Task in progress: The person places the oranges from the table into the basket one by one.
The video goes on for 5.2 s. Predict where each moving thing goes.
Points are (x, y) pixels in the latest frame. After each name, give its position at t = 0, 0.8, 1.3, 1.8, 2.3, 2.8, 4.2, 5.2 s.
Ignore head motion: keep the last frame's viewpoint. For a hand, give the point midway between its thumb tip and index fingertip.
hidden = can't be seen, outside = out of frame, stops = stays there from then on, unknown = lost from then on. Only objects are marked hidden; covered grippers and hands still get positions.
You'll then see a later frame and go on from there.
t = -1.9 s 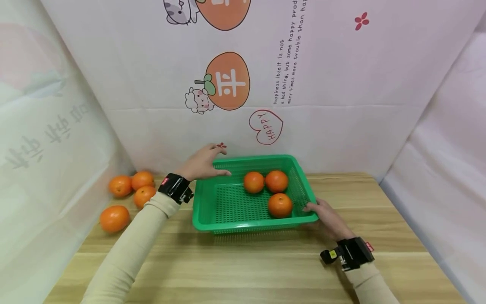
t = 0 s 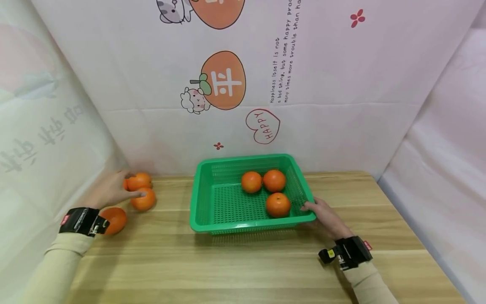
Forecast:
orange: (112, 221) (112, 221) (112, 221) (113, 221) (112, 220) (113, 219) (122, 198) (152, 188)
left hand: (147, 186) (137, 200) (131, 213) (133, 219) (132, 220) (129, 219) (141, 200) (169, 188)

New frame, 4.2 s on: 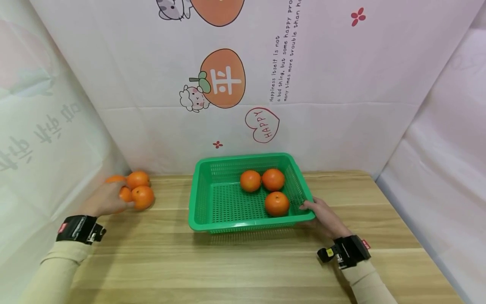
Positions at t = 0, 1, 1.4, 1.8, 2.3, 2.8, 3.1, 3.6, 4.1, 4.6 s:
orange: (120, 197) (150, 186) (161, 186) (178, 193) (197, 200) (206, 197) (216, 193) (233, 189) (243, 188) (247, 194)
left hand: (139, 198) (168, 186) (178, 187) (196, 195) (214, 204) (223, 202) (231, 199) (248, 194) (257, 193) (261, 201)

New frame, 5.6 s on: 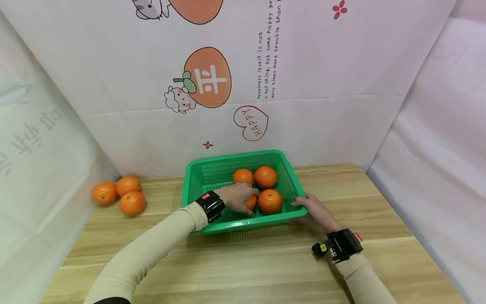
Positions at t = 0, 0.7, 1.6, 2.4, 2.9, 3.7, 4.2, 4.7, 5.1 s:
left hand: (261, 206) (263, 207) (260, 207) (255, 201) (250, 195) (235, 184) (213, 170) (190, 166) (170, 168)

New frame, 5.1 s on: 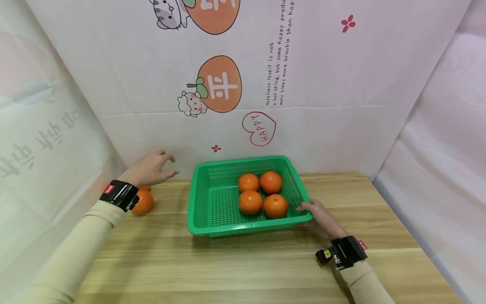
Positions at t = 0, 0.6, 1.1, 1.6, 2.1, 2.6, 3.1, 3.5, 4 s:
left hand: (180, 169) (166, 182) (160, 192) (161, 196) (161, 201) (163, 204) (161, 202) stops

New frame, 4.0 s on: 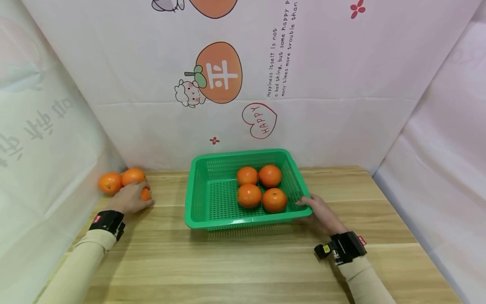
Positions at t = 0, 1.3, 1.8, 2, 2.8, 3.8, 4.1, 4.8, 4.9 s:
orange: (140, 196) (152, 185) (162, 182) (166, 181) (180, 181) (203, 177) (209, 175) (218, 176) (220, 175)
left hand: (156, 195) (168, 186) (178, 181) (181, 181) (195, 182) (219, 181) (224, 179) (234, 181) (235, 180)

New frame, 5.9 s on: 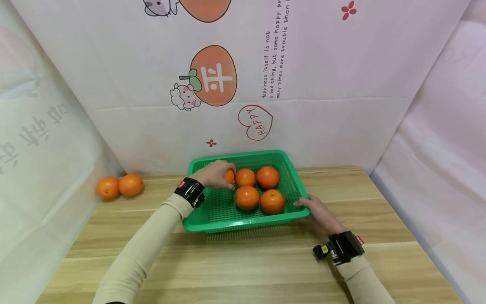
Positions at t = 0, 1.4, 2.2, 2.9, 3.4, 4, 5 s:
orange: (226, 177) (223, 183) (220, 187) stops
left hand: (240, 182) (238, 188) (235, 192) (234, 190) (235, 183) (234, 168) (202, 157)

